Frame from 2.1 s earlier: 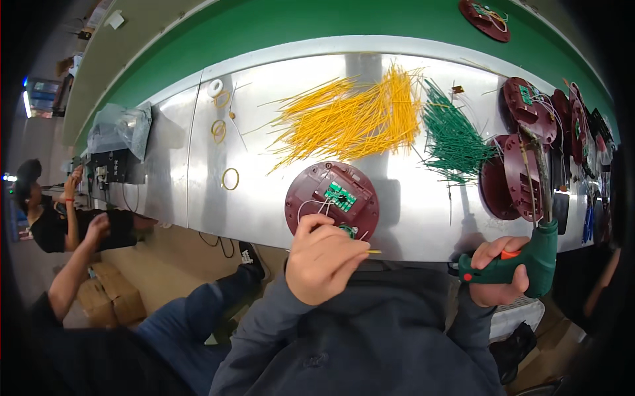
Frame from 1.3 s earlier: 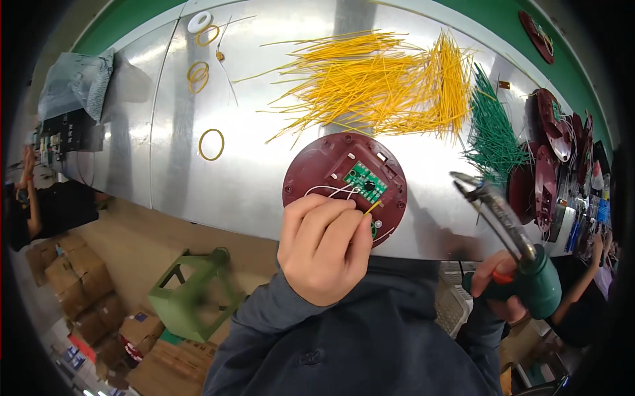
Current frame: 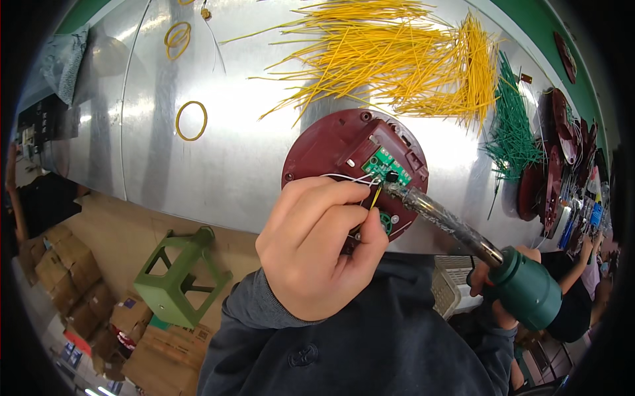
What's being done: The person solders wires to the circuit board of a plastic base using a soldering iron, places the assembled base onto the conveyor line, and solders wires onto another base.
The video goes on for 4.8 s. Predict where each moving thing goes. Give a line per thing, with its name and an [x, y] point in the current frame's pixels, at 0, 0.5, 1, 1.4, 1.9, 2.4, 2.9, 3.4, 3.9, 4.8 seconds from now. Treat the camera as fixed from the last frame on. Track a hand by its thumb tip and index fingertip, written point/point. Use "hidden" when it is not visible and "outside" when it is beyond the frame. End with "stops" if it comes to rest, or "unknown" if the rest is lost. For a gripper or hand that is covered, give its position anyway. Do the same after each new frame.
green soldering iron gun: [507, 265] [517, 262] [522, 258] [516, 259] [505, 256] [506, 257] [515, 240] [497, 241] [532, 198] [473, 184]
round maroon plastic base with circuit board: [355, 176] [350, 172] [351, 170] [347, 170] [346, 168] [348, 165] [342, 166] [338, 166] [297, 203] [315, 216]
pair of yellow wires: [375, 199] [369, 197] [372, 194] [371, 196] [368, 189] [370, 187] [363, 185] [354, 184] [303, 219] [312, 235]
left hand: [360, 212]/[361, 211] [362, 207]/[360, 207] [359, 204]/[358, 205] [358, 207]/[359, 203] [356, 203]/[355, 200] [358, 201]/[354, 198] [352, 199]/[350, 195] [344, 196]/[340, 193] [299, 232]/[295, 230] [365, 219]/[370, 209]
right hand: [488, 285]/[490, 265] [489, 288]/[498, 265] [492, 278]/[497, 269] [489, 298]/[495, 257] [493, 285]/[492, 256] [497, 270]/[491, 259] [505, 245]/[490, 250] [477, 261]/[481, 254] [513, 247]/[498, 219] [459, 229]/[440, 216]

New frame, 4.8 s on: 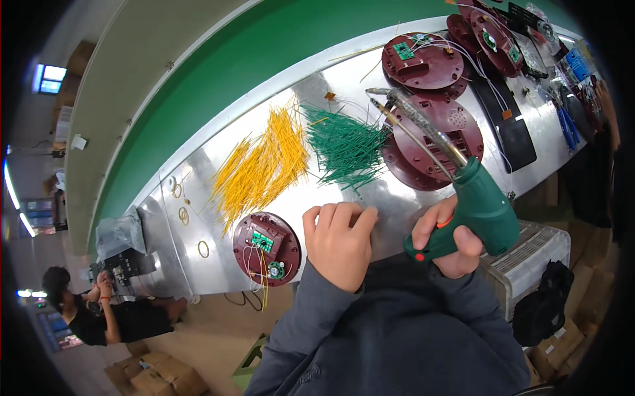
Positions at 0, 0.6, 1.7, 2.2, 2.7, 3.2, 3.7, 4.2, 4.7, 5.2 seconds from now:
green soldering iron gun: [473, 184] [543, 199] [489, 207] [501, 208] [526, 202] [527, 200] [529, 201] [529, 198] stops
few thin green wires: hidden [435, 233] [268, 249] [268, 238] [313, 237] [358, 235] [367, 240] [370, 246] [375, 249] [384, 241]
left hand: [365, 220]/[370, 209] [415, 235]/[426, 235] [243, 246]/[253, 237] [256, 235]/[258, 227] [303, 237]/[311, 232] [348, 239]/[360, 202] [358, 243]/[365, 214] [361, 243]/[364, 229] [372, 243]/[371, 236] [375, 229]/[384, 220]
right hand: [459, 229]/[440, 216] [527, 235]/[512, 214] [487, 253]/[467, 229] [491, 253]/[467, 228] [515, 246]/[494, 219] [516, 246]/[495, 216] [516, 247]/[497, 215] [517, 246]/[497, 214] [512, 247]/[493, 214] [511, 247]/[490, 217]

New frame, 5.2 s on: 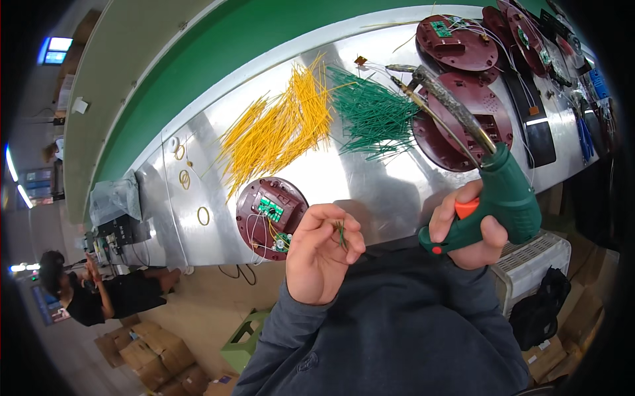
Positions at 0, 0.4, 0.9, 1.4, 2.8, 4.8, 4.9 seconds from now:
green soldering iron gun: [498, 164] [499, 162] [501, 161] [503, 157] [504, 157] [434, 209] [432, 206]
few thin green wires: [340, 234] [345, 211] [349, 197] [352, 185] [315, 234] hidden hidden
left hand: [328, 222]/[336, 211] [335, 207]/[336, 196] [339, 206]/[343, 195] [350, 224]/[343, 190] [304, 242]/[300, 241] [282, 213]/[276, 212] [283, 213]/[276, 212]
right hand: [489, 222]/[460, 190] [489, 220]/[461, 186] [491, 216]/[464, 182] [494, 208]/[467, 177] [499, 207]/[469, 179] [425, 243]/[432, 231] [425, 237]/[428, 229]

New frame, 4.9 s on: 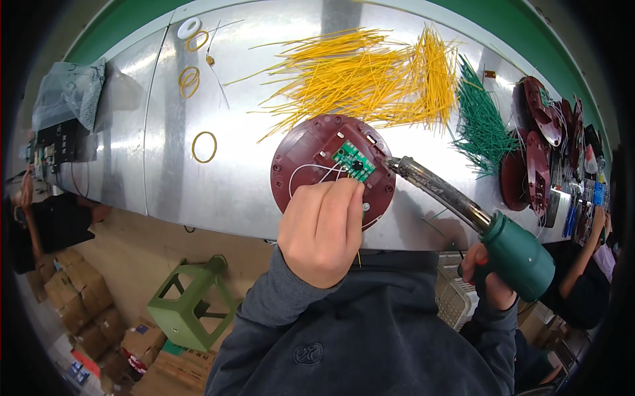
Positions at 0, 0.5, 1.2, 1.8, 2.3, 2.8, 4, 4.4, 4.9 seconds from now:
green soldering iron gun: [495, 231] [485, 235] [487, 235] [496, 234] [488, 236] [488, 236] [511, 216] [515, 211] [520, 204]
left hand: [351, 184]/[353, 181] [352, 184]/[350, 182] [352, 186]/[351, 180] [351, 183]/[351, 179] [348, 183]/[348, 179] [350, 183]/[351, 180] [356, 199]/[362, 193] [349, 217]/[373, 196] [354, 204]/[372, 190]
right hand: [487, 256]/[478, 247] [478, 266]/[473, 252] [477, 266]/[472, 254] [480, 274]/[486, 248] [483, 260]/[483, 244] [467, 263]/[471, 257] [501, 269]/[480, 239] [508, 259]/[485, 237] [514, 251]/[489, 232]

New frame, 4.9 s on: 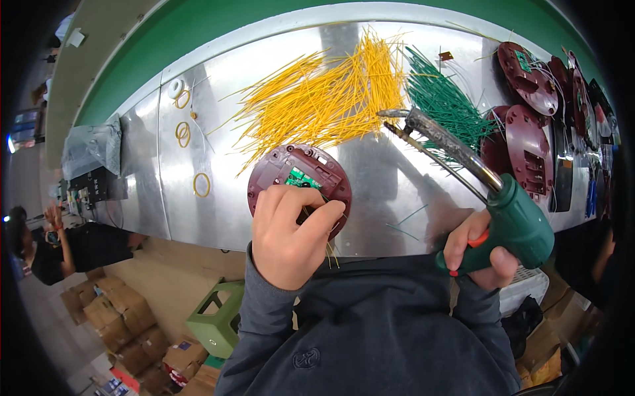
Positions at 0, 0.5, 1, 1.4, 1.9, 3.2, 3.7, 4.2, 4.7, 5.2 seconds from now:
green soldering iron gun: [505, 195] [511, 187] [486, 237] [470, 237] [466, 237] [469, 226] [464, 225] [461, 228] [473, 228] [472, 228]
few thin green wires: [325, 198] [324, 195] [323, 191] [331, 187] [331, 184] stops
left hand: [323, 218]/[332, 205] [319, 221]/[336, 201] [321, 197]/[318, 193] [324, 192]/[319, 188] [327, 190]/[322, 186] [326, 189]/[321, 183] stops
right hand: [498, 251]/[472, 230] [501, 246]/[475, 225] [486, 276]/[463, 237] [464, 277]/[463, 242] [460, 279]/[460, 244] [484, 252]/[452, 240] [464, 262]/[451, 243] [450, 262]/[443, 253] [475, 247]/[461, 238] [471, 256]/[463, 240]

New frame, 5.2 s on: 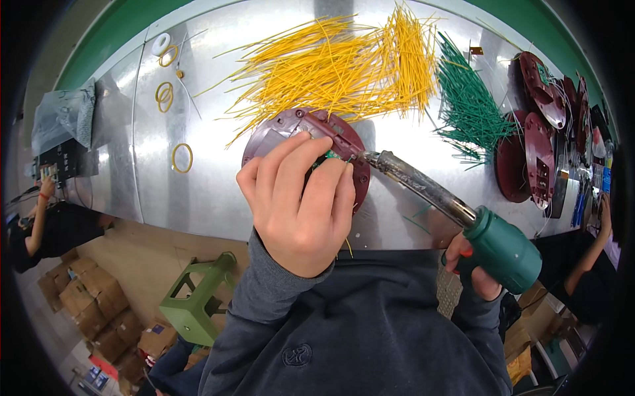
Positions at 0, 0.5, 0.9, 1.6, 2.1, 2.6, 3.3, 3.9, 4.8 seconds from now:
green soldering iron gun: [480, 226] [480, 226] [486, 221] [498, 214] [503, 211] [521, 205] [536, 196] [538, 194] [538, 190]
round maroon plastic base with circuit board: [307, 168] [308, 168] [310, 167] [315, 191] [323, 197] [317, 202] stops
left hand: [337, 170]/[337, 160] [338, 171]/[335, 160] [339, 172]/[338, 162] [343, 204]/[296, 147] [344, 204]/[280, 142] [253, 149]/[257, 120] [377, 241]/[406, 230] [196, 89]/[185, 99] [194, 83]/[191, 88]
right hand: [480, 254]/[469, 236] [487, 257]/[465, 239] [487, 262]/[463, 238] [489, 265]/[466, 234] [494, 265]/[467, 234] [509, 257]/[487, 232] [521, 241]/[500, 215] [522, 235]/[506, 211] [523, 234]/[505, 208]

